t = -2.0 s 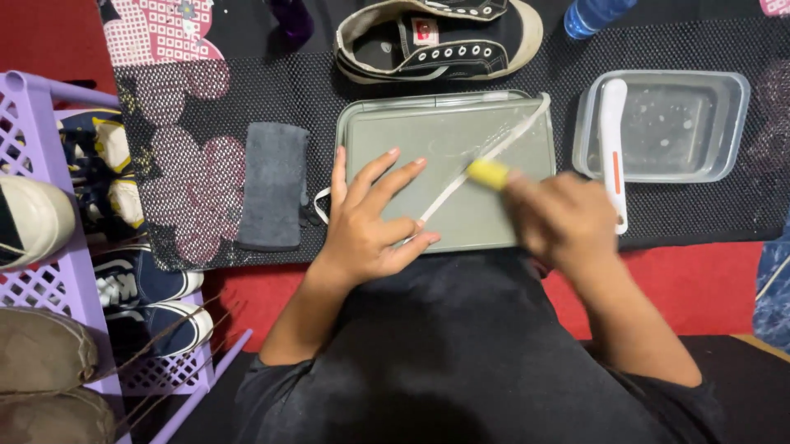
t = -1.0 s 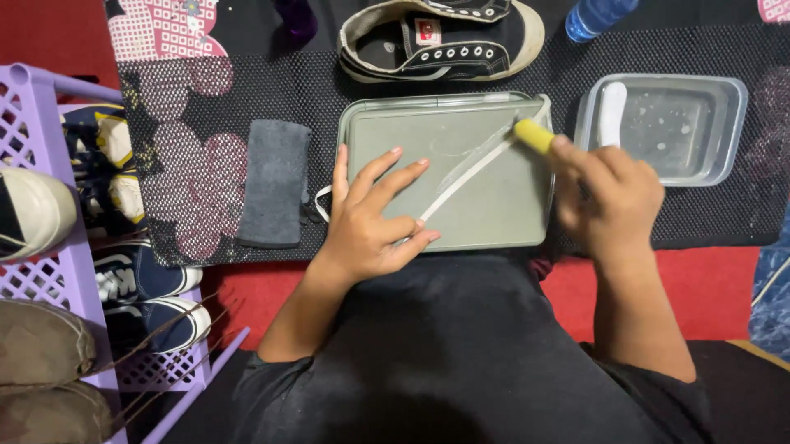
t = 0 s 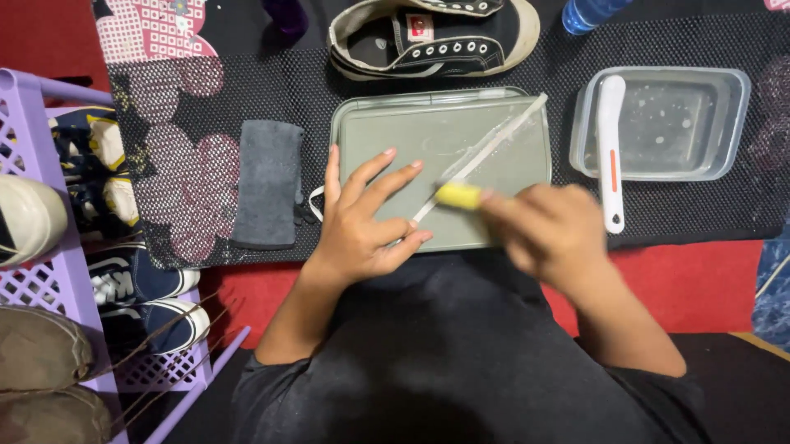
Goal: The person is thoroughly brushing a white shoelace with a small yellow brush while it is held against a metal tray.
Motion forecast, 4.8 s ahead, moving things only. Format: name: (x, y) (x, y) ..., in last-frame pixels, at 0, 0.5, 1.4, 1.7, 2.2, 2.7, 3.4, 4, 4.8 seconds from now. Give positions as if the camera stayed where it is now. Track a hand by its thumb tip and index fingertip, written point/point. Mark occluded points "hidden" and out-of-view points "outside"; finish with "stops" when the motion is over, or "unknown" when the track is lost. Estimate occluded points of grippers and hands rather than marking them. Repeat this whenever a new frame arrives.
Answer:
small yellow brush: (468, 199) (449, 216) (456, 209) (482, 187) (450, 213) (472, 191) (453, 211) (493, 171) (487, 179)
right hand: (507, 221)/(486, 203) (485, 226)/(466, 220) (487, 224)/(473, 214) (512, 210)/(499, 194) (485, 224)/(467, 216) (504, 219)/(486, 189) (490, 233)/(468, 213) (519, 197)/(503, 178) (513, 196)/(499, 181)

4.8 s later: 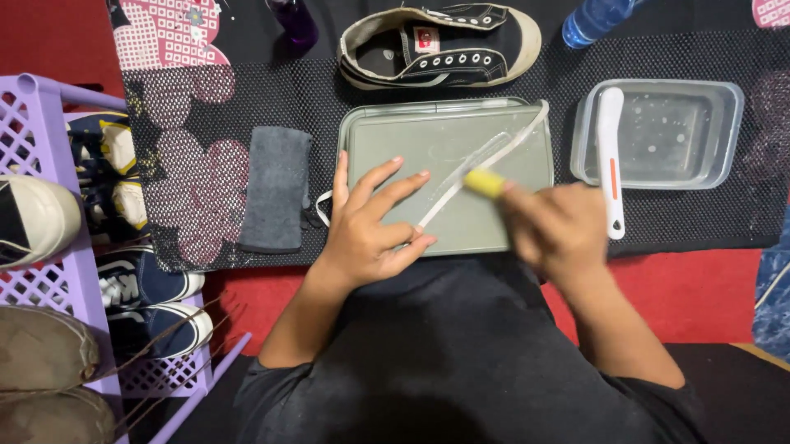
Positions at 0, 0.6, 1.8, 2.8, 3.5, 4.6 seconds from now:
small yellow brush: (492, 186) (494, 187) (504, 184) (500, 178) (466, 217) (486, 185)
right hand: (518, 203)/(504, 188) (519, 214)/(504, 194) (532, 207)/(513, 191) (525, 199)/(503, 182) (499, 228)/(477, 220) (502, 199)/(495, 179)

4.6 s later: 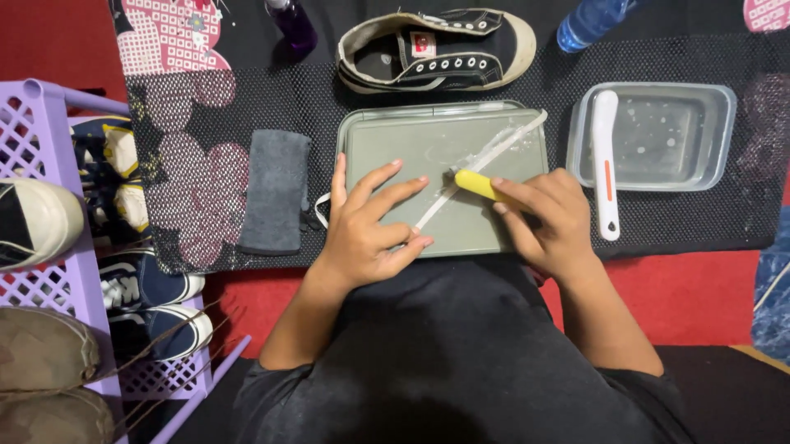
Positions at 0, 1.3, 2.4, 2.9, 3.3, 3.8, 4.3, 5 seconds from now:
small yellow brush: (484, 187) (486, 186) (485, 201) (485, 201) (485, 199) (528, 167) (465, 218) (471, 216)
right hand: (500, 201)/(493, 182) (497, 202)/(495, 182) (500, 219)/(497, 198) (500, 216)/(495, 197) (510, 216)/(501, 203) (550, 187)/(544, 170) (486, 226)/(474, 214) (499, 232)/(484, 216)

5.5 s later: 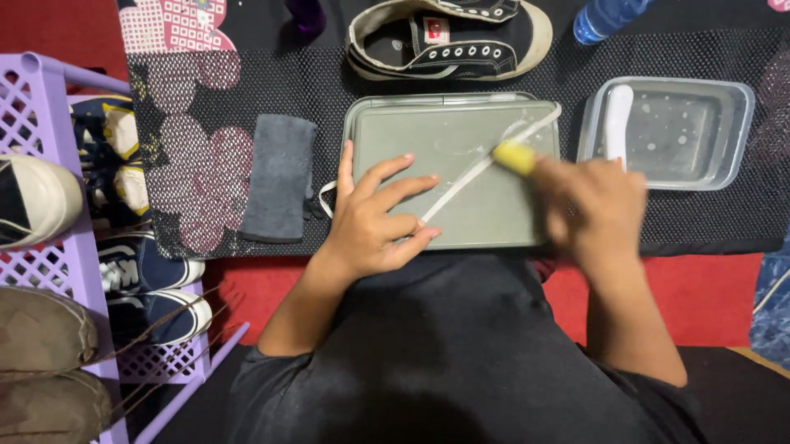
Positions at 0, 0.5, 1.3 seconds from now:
small yellow brush: (523, 160) (529, 158) (503, 178)
right hand: (548, 191)/(541, 171) (560, 186)/(543, 164) (540, 200)/(520, 182)

